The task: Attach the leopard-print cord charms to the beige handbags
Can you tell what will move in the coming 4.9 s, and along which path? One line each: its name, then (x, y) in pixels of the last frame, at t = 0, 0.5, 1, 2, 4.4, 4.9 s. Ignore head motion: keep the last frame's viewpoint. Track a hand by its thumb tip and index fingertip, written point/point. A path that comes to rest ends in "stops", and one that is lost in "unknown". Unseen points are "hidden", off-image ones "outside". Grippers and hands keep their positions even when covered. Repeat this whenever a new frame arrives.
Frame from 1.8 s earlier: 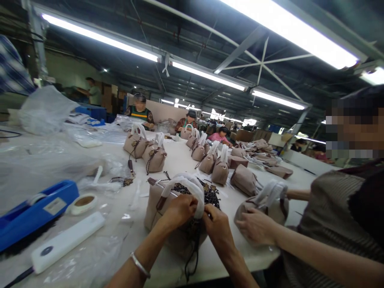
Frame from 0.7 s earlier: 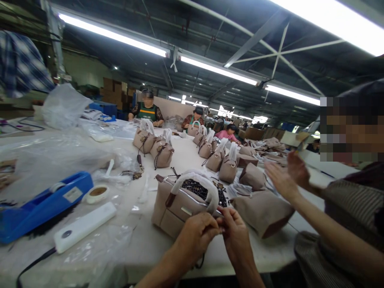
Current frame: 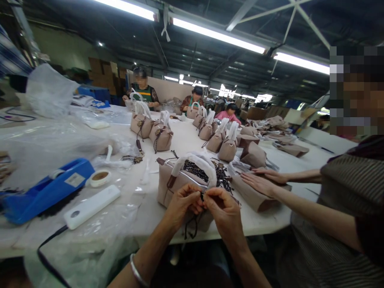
beige handbag with leopard charm: (161, 137) (161, 137) (161, 137) (161, 137) (161, 137) (144, 121)
right hand: (205, 196)/(206, 196) (205, 197)/(206, 200) (205, 198)/(204, 204) (214, 196)/(217, 185) (159, 118)/(164, 113) (161, 124)/(162, 125)

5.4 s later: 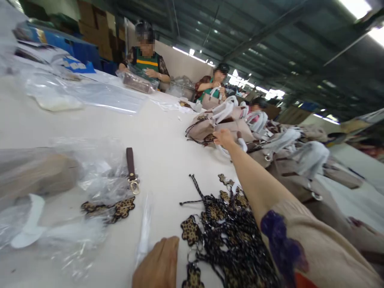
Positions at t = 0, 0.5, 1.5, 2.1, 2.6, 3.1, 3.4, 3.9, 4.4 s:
beige handbag with leopard charm: (203, 130) (226, 149) stops
left hand: (174, 253)/(178, 243) (183, 253)/(185, 238) outside outside outside unknown
right hand: (212, 132)/(214, 132) (274, 281)/(265, 272) outside outside unknown

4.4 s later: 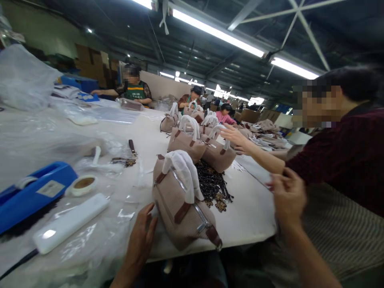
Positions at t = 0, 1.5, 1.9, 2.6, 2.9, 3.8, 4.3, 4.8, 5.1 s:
leopard-print cord charm: hidden (235, 209) (250, 238) (251, 269) outside outside (189, 287) (190, 286) outside
left hand: (155, 218)/(152, 206) (156, 220)/(157, 209) (190, 244)/(199, 233) (211, 259)/(217, 250) (202, 260)/(204, 262) (195, 272)/(196, 258) (193, 266)/(194, 259) (195, 263)/(192, 259) (196, 266)/(195, 261)
right hand: (273, 177)/(283, 172) (239, 200)/(241, 201) (262, 211)/(257, 215) (244, 235)/(240, 240) (214, 246)/(211, 249) (201, 247)/(199, 255) (206, 254)/(205, 268) (203, 272)/(202, 269) (205, 264)/(201, 265)

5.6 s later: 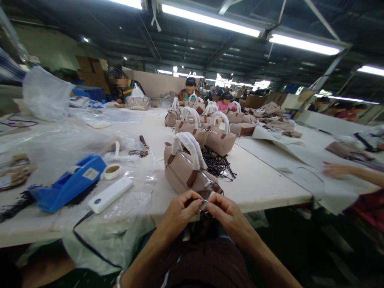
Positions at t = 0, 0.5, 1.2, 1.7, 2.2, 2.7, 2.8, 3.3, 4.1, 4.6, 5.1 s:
leopard-print cord charm: (200, 218) (204, 211) (214, 191) (216, 186) (208, 182) (205, 184) (206, 184) (215, 188) (213, 188) (209, 186) (209, 186)
small clear plastic strip: hidden hidden hidden hidden hidden hidden hidden hidden (153, 155) (152, 174) (160, 179)
left hand: (205, 203)/(205, 207) (201, 198)/(200, 204) (205, 171)/(202, 174) (205, 171)/(202, 174) (204, 170)/(202, 173) (203, 169)/(202, 174) (203, 169)/(202, 174) (206, 168)/(207, 168) (160, 162)/(156, 160) (154, 166)/(154, 165) (159, 170)/(158, 171)
right hand: (210, 206)/(214, 216) (209, 197)/(205, 202) (211, 172)/(213, 180) (213, 168)/(214, 174) (212, 166)/(211, 172) (208, 169)/(208, 169) (209, 168)/(208, 169) (205, 170)/(207, 170) (216, 179)/(221, 177) (162, 185)/(164, 185) (158, 186)/(160, 187)

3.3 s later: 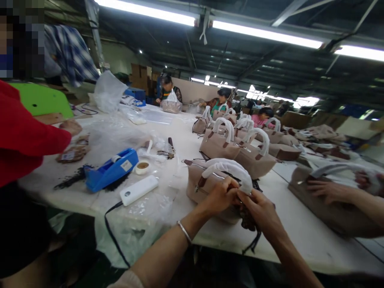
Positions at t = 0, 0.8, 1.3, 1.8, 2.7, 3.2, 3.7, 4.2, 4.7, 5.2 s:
leopard-print cord charm: (247, 218) (241, 216) (237, 212) (237, 212) (237, 212) (237, 212) (237, 212) (237, 209) (235, 213) (233, 215)
small clear plastic strip: hidden (176, 158) (175, 178) (182, 186) hidden hidden hidden hidden hidden hidden
left hand: (239, 190)/(240, 191) (182, 166)/(178, 163) (178, 169)/(178, 168) (182, 175)/(181, 176) (187, 186)/(187, 185) (237, 224)/(234, 232) (256, 257)/(260, 280) (240, 210)/(233, 203) (238, 211)/(235, 207) (237, 211)/(234, 208)
right hand: (238, 192)/(238, 192) (251, 207)/(254, 205) (185, 194)/(185, 194) (179, 192)/(181, 194) (228, 249)/(229, 258) (251, 262)/(248, 268) (259, 246)/(254, 246) (260, 218)/(254, 211) (252, 212)/(247, 213) (250, 213)/(245, 215)

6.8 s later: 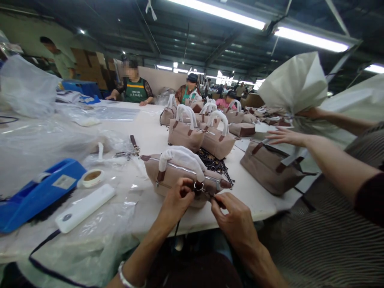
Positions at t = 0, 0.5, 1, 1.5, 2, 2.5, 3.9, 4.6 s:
leopard-print cord charm: (196, 191) (192, 191) (191, 189) (191, 186) (186, 191) (184, 196) (192, 201) (192, 201)
left hand: (193, 194)/(195, 184) (191, 193)/(198, 184) (186, 187)/(193, 178) (188, 181)/(195, 170) (189, 175)/(191, 168) (181, 194)/(179, 186) (189, 195)/(191, 192) (192, 194)/(192, 193)
right hand: (214, 199)/(211, 201) (209, 170)/(206, 173) (196, 167)/(197, 161) (199, 170)/(195, 168) (201, 172)/(193, 172) (203, 171)/(195, 170) (201, 195)/(197, 195) (203, 193)/(199, 196)

